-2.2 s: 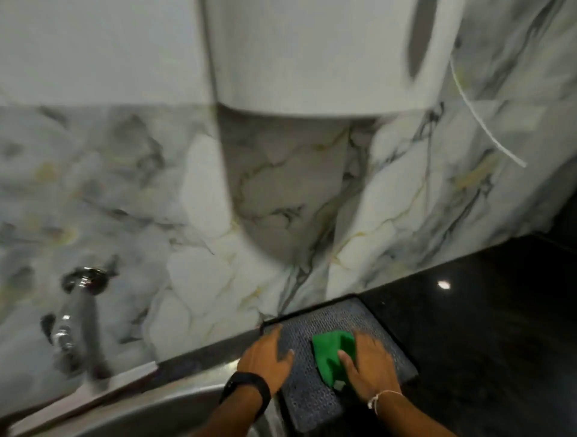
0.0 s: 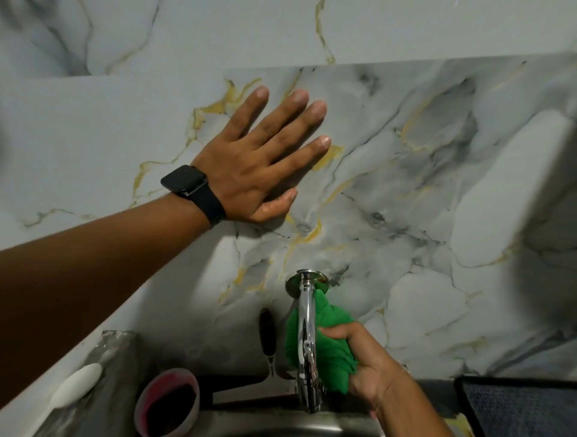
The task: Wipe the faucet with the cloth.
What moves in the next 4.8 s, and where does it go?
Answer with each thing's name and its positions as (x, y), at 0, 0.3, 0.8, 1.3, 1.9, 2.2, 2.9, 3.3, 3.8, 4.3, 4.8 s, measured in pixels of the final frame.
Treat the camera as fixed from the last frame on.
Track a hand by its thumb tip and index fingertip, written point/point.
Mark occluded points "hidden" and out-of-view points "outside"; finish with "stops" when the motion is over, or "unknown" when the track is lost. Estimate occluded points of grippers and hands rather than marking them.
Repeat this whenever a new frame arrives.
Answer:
green cloth: (326, 344) (279, 325) (333, 314) (282, 328) (286, 303) (323, 358) (307, 368) (286, 292) (300, 380) (279, 303) outside
left hand: (296, 176)/(324, 120) (293, 177)/(320, 120) (298, 176)/(326, 122) (298, 178)/(326, 123) (294, 174)/(320, 118) (296, 173)/(324, 118) (295, 180)/(322, 125) (297, 178)/(324, 123) (297, 179)/(323, 125) (295, 179)/(322, 123) (318, 252)/(333, 177)
right hand: (325, 361)/(304, 350) (277, 309)/(261, 314) (318, 322)/(320, 301) (268, 367)/(266, 325) (269, 320)/(283, 283) (329, 330)/(315, 314) (243, 397)/(279, 344) (276, 299)/(289, 270) (312, 351)/(279, 350) (272, 321)/(278, 283) outside/(283, 429)

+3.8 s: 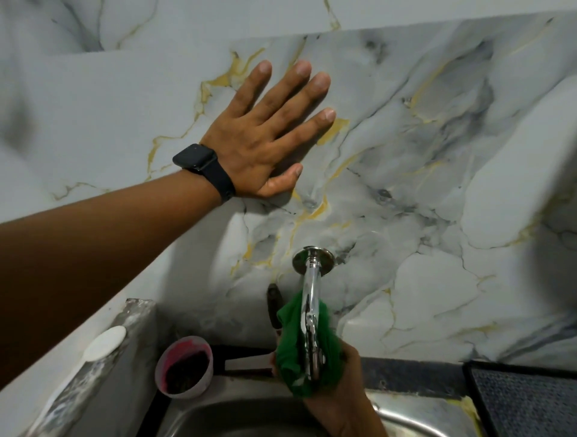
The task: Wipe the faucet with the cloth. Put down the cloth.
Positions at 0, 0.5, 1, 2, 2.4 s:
green cloth: (302, 347) (283, 275) (295, 407) outside outside
left hand: (303, 153)/(329, 95) (300, 152)/(328, 93) (320, 225)/(337, 150) outside outside
right hand: (314, 322)/(283, 319) (276, 291)/(283, 256) outside/(282, 387) outside outside

